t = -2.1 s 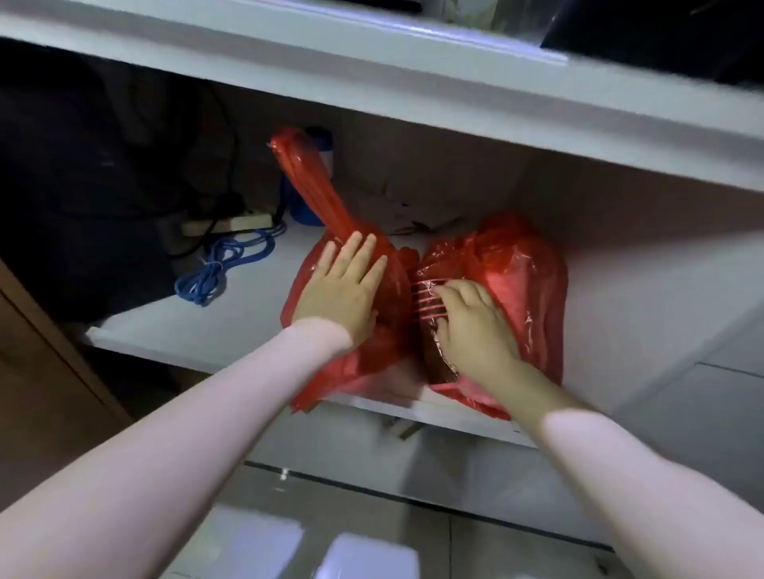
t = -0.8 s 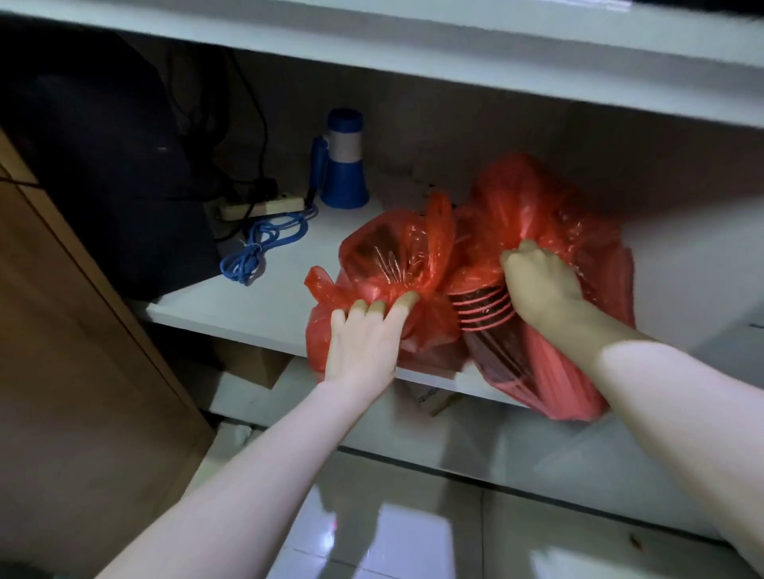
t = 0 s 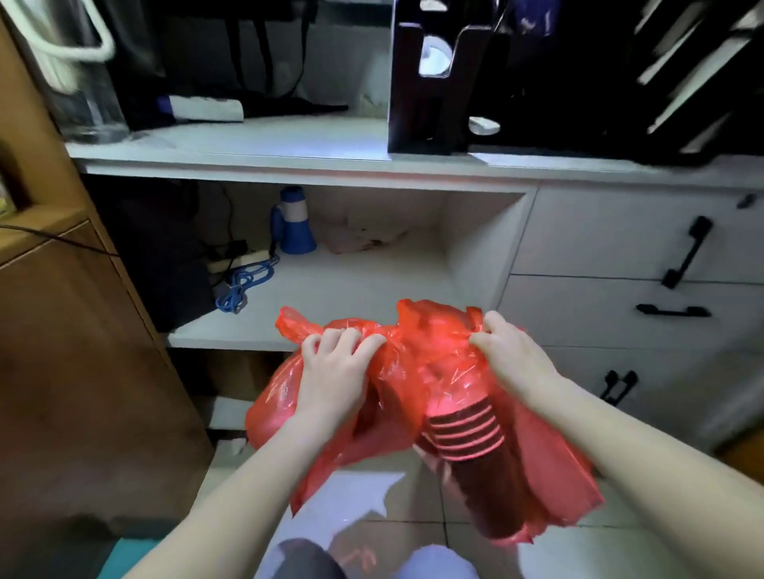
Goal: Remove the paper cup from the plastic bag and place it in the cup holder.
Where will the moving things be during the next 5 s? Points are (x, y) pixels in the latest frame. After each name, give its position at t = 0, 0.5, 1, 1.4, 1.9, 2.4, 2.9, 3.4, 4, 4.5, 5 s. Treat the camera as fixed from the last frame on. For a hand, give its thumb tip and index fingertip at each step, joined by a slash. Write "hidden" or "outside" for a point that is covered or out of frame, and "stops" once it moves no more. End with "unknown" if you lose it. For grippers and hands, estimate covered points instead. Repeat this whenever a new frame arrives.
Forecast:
red plastic bag of lids: (334, 400) (514, 349) outside outside outside outside outside outside outside outside outside
red plastic bag of cups: (489, 418) (686, 419) outside outside outside outside outside outside stops
stack of white paper cups: (549, 454) outside hidden hidden outside outside outside outside stops
left hand: (357, 364)/(374, 348) (572, 319)/(557, 329) outside outside outside outside outside outside outside outside outside
right hand: (473, 340)/(486, 343) (645, 363)/(635, 357) outside outside outside outside outside outside outside outside outside

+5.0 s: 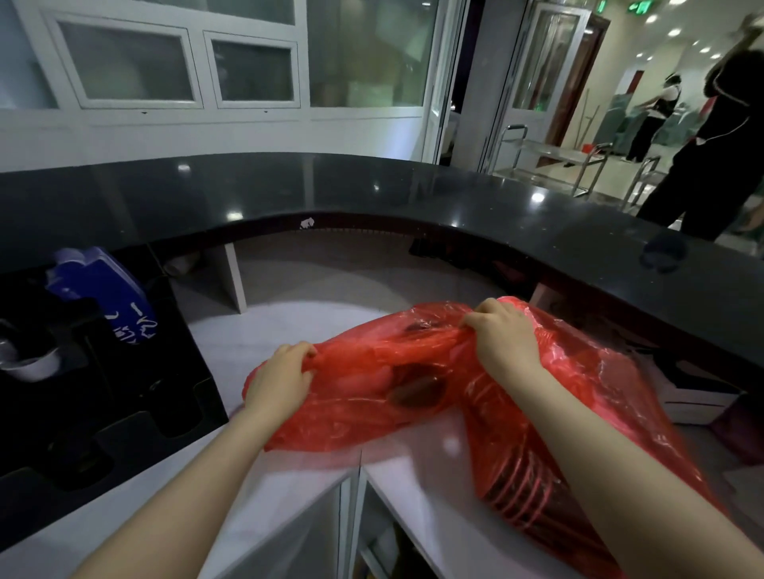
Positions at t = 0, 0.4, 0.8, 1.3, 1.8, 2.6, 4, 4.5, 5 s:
red plastic bag of lids: (364, 382) (359, 365) (360, 377) (358, 378) (352, 375) (356, 386) (340, 372) (327, 357) (322, 356)
red plastic bag of cups: (579, 424) (579, 424) (579, 424) (579, 424) (579, 424) (579, 424) (579, 424) (579, 424) (560, 439)
left hand: (308, 370)/(315, 352) (292, 343)/(291, 321) (363, 322)/(385, 324) (329, 348)/(346, 318) (337, 349)/(347, 329) (328, 394)/(336, 318) (333, 324)/(330, 285) (394, 372)/(406, 317) (487, 395)/(505, 371)
right hand: (474, 329)/(459, 321) (461, 336)/(431, 306) (451, 339)/(431, 342) (467, 338)/(447, 332) (441, 364)/(418, 341) (439, 368)/(435, 351) (377, 325)/(404, 300) (421, 361)/(427, 336) (567, 414)/(571, 389)

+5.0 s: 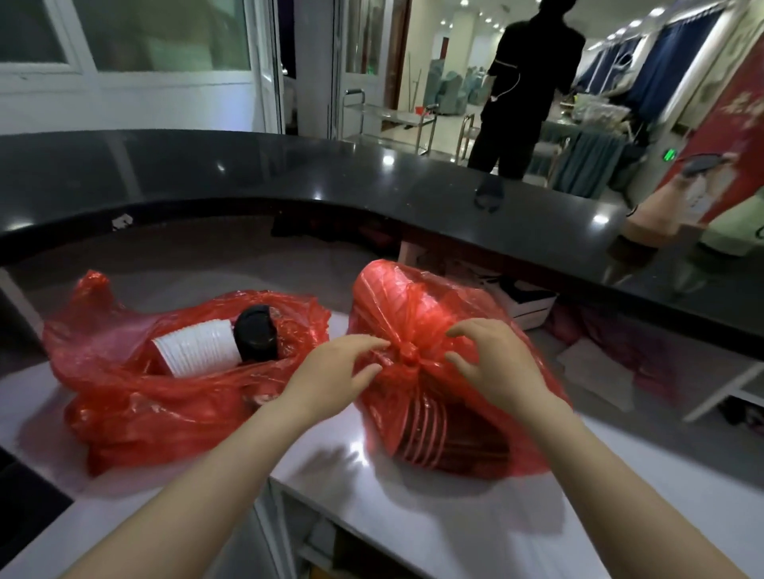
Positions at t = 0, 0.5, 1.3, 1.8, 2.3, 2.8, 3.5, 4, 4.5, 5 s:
red plastic bag of cups: (448, 376) (451, 378) (460, 373) (466, 380) (462, 383) (476, 402) (473, 401) (491, 391) (469, 377) (468, 383)
stack of white paper cups: (430, 328) (430, 328) (430, 328) (430, 328) (430, 328) (430, 328) (430, 328) (430, 328) (430, 328) (467, 348)
left hand: (378, 361)/(389, 333) (407, 360)/(414, 356) (363, 365)/(396, 335) (396, 348)/(399, 335) (379, 359)/(394, 329) (463, 435)/(454, 426) (382, 372)/(405, 296) (450, 336)/(410, 339) (356, 328)/(393, 272) (371, 317)/(409, 287)
right hand: (448, 354)/(447, 332) (426, 363)/(427, 346) (445, 338)/(432, 336) (482, 350)/(452, 347) (552, 394)/(534, 372) (544, 485)/(537, 487) (598, 472)/(599, 442) (573, 415)/(561, 361) (564, 422)/(579, 346) (548, 410)/(549, 355)

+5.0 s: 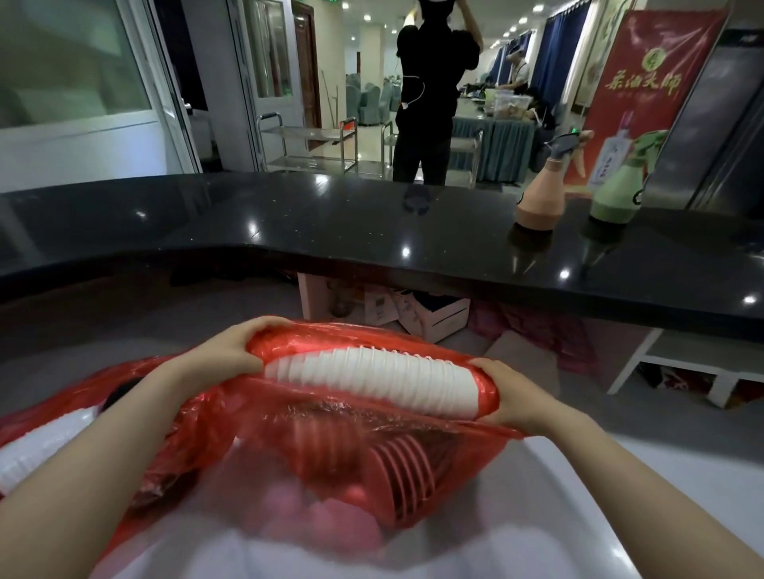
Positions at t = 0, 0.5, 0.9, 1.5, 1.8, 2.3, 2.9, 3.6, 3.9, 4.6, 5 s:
red plastic bag of cups: (376, 418) (372, 419) (381, 408) (380, 407) (385, 415) (262, 353) stops
stack of white paper cups: (376, 376) (380, 376) (356, 376) (344, 364) (347, 352) (351, 369) (377, 379) (172, 324) outside hidden hidden
left hand: (258, 369)/(296, 325) (251, 365)/(273, 323) (273, 353)/(264, 312) (232, 327)/(225, 290) (247, 333)/(242, 307) (295, 335)/(306, 323) (292, 347)/(299, 327) outside outside unknown
right hand: (467, 424)/(463, 362) (469, 426)/(470, 366) (411, 397)/(400, 358) (374, 403)/(378, 339) (394, 402)/(390, 335) (394, 419)/(393, 346) (448, 425)/(456, 388) (316, 364)/(311, 287) (182, 361)/(204, 275) outside unknown

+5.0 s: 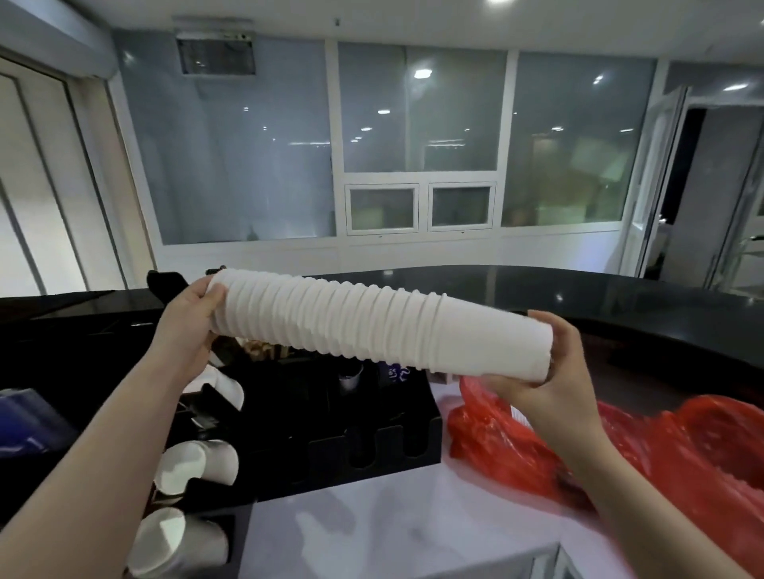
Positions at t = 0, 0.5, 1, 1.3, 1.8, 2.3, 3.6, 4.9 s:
red plastic bag of cups: (704, 472) (704, 472) (704, 472) (704, 472) (704, 472) (704, 472) (704, 472) outside
stack of white paper cups: (380, 322) (333, 283) (231, 184) (46, 139) outside outside (116, 251) hidden
left hand: (220, 284)/(234, 272) (173, 288)/(183, 275) (144, 289)/(166, 286) (134, 288)/(150, 291) (154, 290)/(176, 315) (149, 292)/(175, 311) (178, 343)/(204, 315) outside
right hand: (479, 384)/(522, 315) (401, 300)/(416, 260) (196, 174)/(275, 75) (82, 156)/(139, 46) (26, 176)/(81, 96) outside/(44, 90) (244, 344)/(257, 301) outside

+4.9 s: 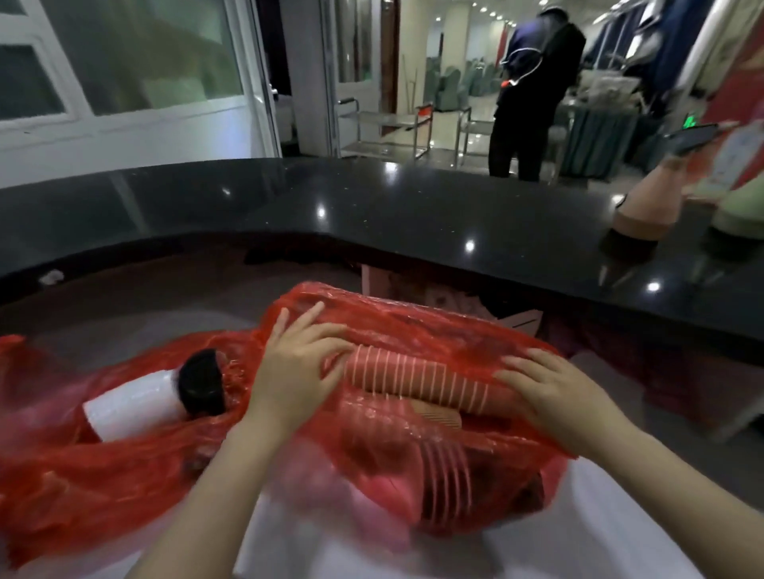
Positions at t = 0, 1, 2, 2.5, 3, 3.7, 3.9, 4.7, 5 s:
red plastic bag of cups: (424, 412) (418, 433) (423, 436) (442, 423) stops
stack of brown paper cups: (424, 382) (413, 378) (404, 369) (412, 364) (409, 334) (309, 288) (288, 320) outside hidden
left hand: (341, 361)/(349, 349) (338, 328)/(355, 340) (341, 353)/(337, 347) (350, 333)/(343, 351) (340, 308)/(353, 306) (202, 255)/(200, 230) (153, 297)/(150, 271) unknown
right hand: (528, 417)/(507, 384) (479, 425)/(498, 377) (475, 412)/(488, 362) (476, 411)/(488, 367) (470, 399)/(483, 347) (395, 350)/(407, 294) (392, 376)/(397, 299) outside/(379, 459) outside

